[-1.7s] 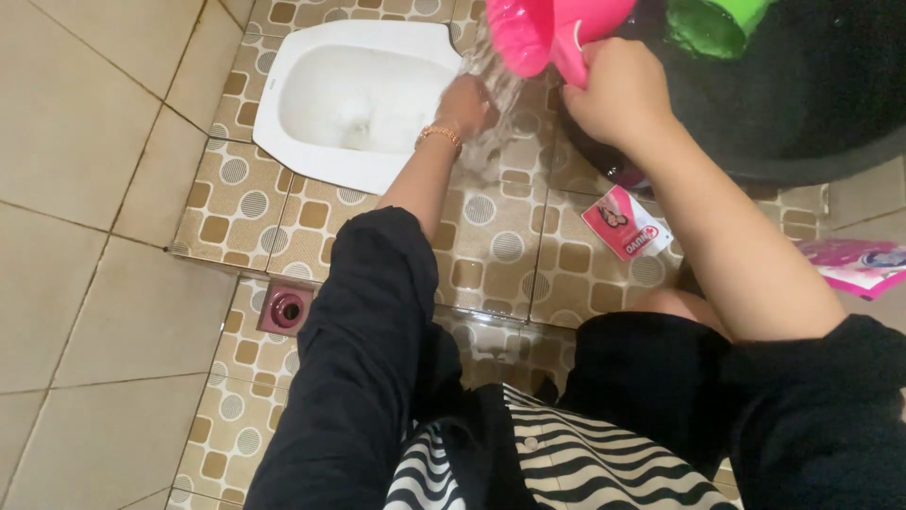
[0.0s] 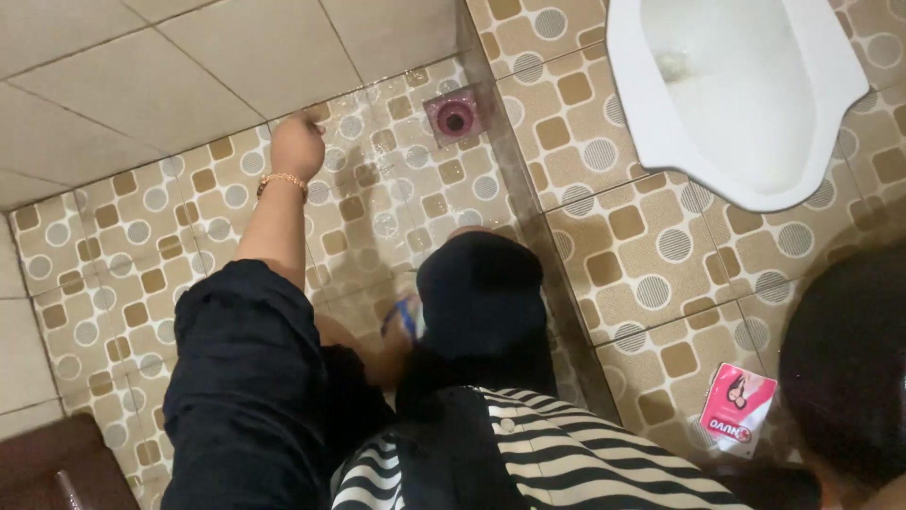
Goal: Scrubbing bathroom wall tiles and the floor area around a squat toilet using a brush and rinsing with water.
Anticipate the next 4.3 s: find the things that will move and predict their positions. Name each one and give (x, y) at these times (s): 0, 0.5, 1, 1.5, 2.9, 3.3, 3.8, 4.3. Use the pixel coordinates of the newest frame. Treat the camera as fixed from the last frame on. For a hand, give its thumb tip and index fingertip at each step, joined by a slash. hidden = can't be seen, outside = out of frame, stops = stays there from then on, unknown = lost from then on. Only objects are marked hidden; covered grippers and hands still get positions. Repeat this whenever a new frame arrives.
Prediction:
black scrub brush with orange tip: (762, 484) (762, 484) (762, 484) (762, 484) (762, 484) (791, 494) (656, 298) (578, 197)
left hand: (318, 128)/(320, 126) (387, 173)/(386, 170) (473, 166)/(477, 163) (551, 288)/(538, 293) (518, 322)/(513, 316) (510, 325)/(507, 320) (490, 302)/(483, 297) (465, 270)/(462, 264)

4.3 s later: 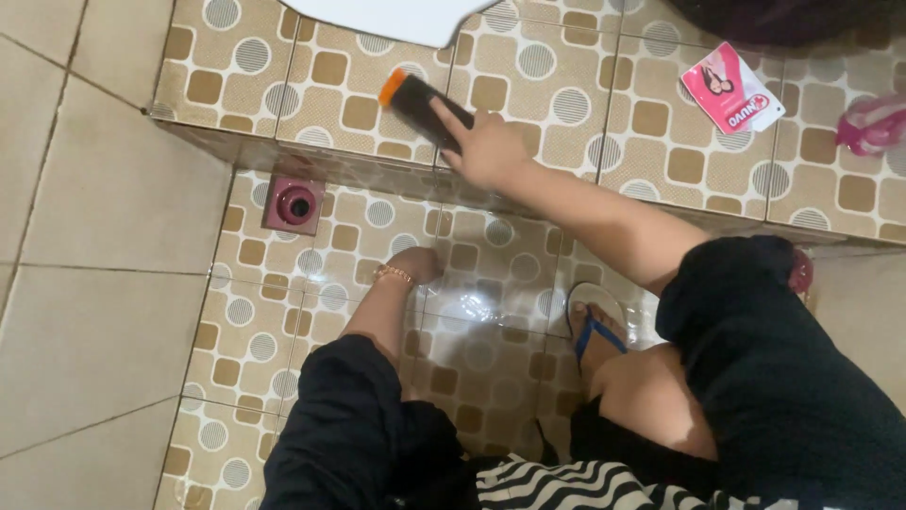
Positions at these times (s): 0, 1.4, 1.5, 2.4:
black scrub brush with orange tip: (426, 111) (480, 33) (415, 60) (375, 119)
left hand: (439, 270)/(432, 271) (390, 289)/(383, 301) (385, 291)/(377, 291) (373, 282)/(364, 290)
right hand: (437, 150)/(432, 98) (488, 71)/(502, 29) (420, 94)/(425, 42) (390, 142)/(378, 101)

